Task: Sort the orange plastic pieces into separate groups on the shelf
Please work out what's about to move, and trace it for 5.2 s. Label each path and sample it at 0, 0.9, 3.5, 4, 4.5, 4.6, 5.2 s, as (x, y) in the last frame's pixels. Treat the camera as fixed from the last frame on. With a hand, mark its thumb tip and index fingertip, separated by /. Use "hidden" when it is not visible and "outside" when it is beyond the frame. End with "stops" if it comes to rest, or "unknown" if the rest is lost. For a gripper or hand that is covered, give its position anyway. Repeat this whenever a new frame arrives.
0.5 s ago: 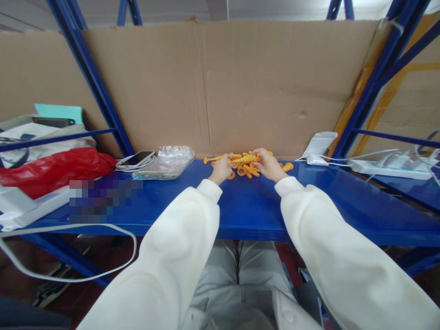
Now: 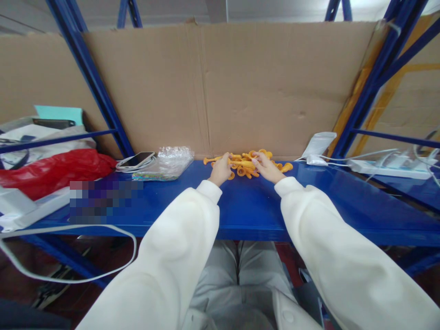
orange plastic socket cap: (248, 163) (253, 165) (283, 158) (274, 157) stops
right hand: (249, 159)/(247, 155) (252, 169)/(250, 164) (281, 159)/(279, 159) (278, 157)/(276, 161) (278, 155)/(276, 158) (283, 153)/(280, 154) (238, 169)/(248, 175)

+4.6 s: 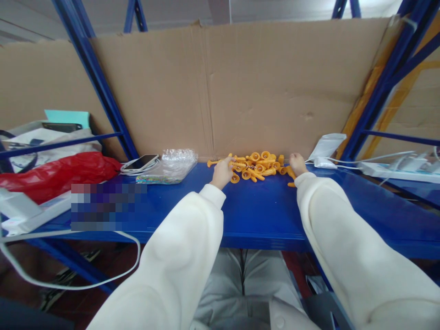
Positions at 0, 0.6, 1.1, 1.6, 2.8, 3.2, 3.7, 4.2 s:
orange T-shaped handle: (232, 165) (245, 166) (254, 154) (253, 152) (200, 164) (200, 164) (203, 164) (206, 162)
left hand: (230, 167)/(235, 161) (237, 165)/(246, 162) (256, 173)/(254, 176) (259, 173)/(256, 175) (203, 173)/(204, 172) (202, 173)/(200, 170) (202, 173)/(205, 170) unknown
right hand: (290, 155)/(287, 157) (244, 173)/(254, 179) (247, 158)/(259, 168) (247, 158)/(254, 167) (249, 169)/(247, 171) stops

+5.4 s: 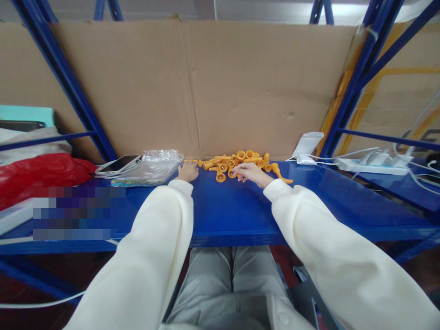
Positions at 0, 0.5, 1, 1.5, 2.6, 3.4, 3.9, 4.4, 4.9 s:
orange plastic socket cap: hidden hidden hidden (218, 160) (240, 160) (239, 159) (242, 161) (240, 161) (244, 159)
left hand: (196, 168)/(198, 163) (199, 170)/(203, 169) (206, 171)/(208, 164) (220, 163)/(218, 159) (220, 161)/(228, 152) (221, 164)/(221, 157) stops
right hand: (234, 171)/(231, 173) (233, 172)/(230, 173) (234, 172)/(230, 174) (234, 170)/(232, 173) (241, 153)/(240, 158) (241, 150)/(246, 160) (243, 165)/(241, 157) (241, 158)/(243, 158) (248, 165)/(244, 156)

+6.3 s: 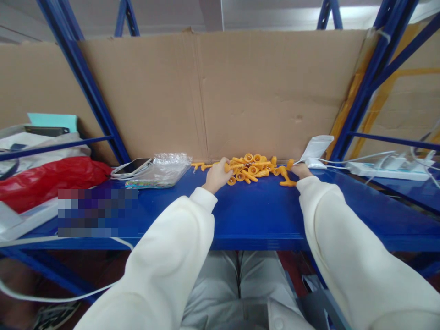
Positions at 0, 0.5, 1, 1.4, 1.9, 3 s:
orange T-shaped handle: (228, 167) (229, 168) (230, 168) (229, 167) (236, 165) (250, 157)
left hand: (229, 170)/(228, 163) (230, 170)/(230, 164) (231, 170)/(230, 164) (229, 169)/(231, 162) (230, 171)/(240, 162) (245, 176)/(243, 174)

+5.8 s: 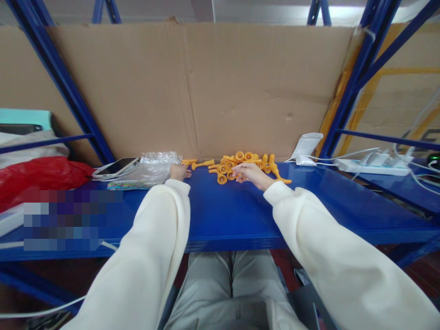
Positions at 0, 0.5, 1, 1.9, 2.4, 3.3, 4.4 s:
orange plastic socket cap: (209, 163) (209, 163) (213, 162) (211, 163) (208, 151) (236, 164) (236, 157)
orange T-shaped handle: (195, 165) (195, 165) (202, 165) (204, 167) (204, 162) (221, 164) (215, 151)
right hand: (235, 169)/(232, 171) (234, 169)/(232, 172) (233, 169)/(232, 172) (233, 170)/(231, 173) (234, 169)/(232, 170) (236, 158)/(244, 162) (237, 154)/(242, 159)

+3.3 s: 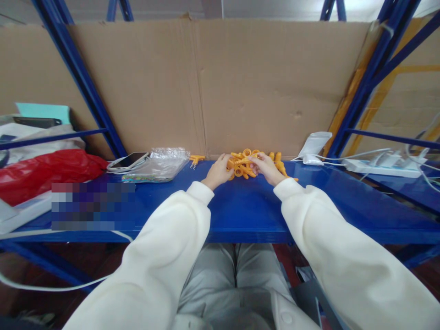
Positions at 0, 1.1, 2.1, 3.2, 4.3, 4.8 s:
orange plastic socket cap: (244, 160) (245, 154) (247, 154) (273, 147) (282, 155) (285, 158)
orange T-shaped handle: (230, 160) (225, 147) (225, 152) (224, 163) stops
left hand: (232, 170)/(233, 157) (225, 156)/(229, 144) (226, 160)/(227, 149) (226, 166)/(225, 159) stops
right hand: (244, 155)/(252, 159) (245, 151)/(250, 156) (252, 154)/(250, 151) (271, 152)/(270, 144) unknown

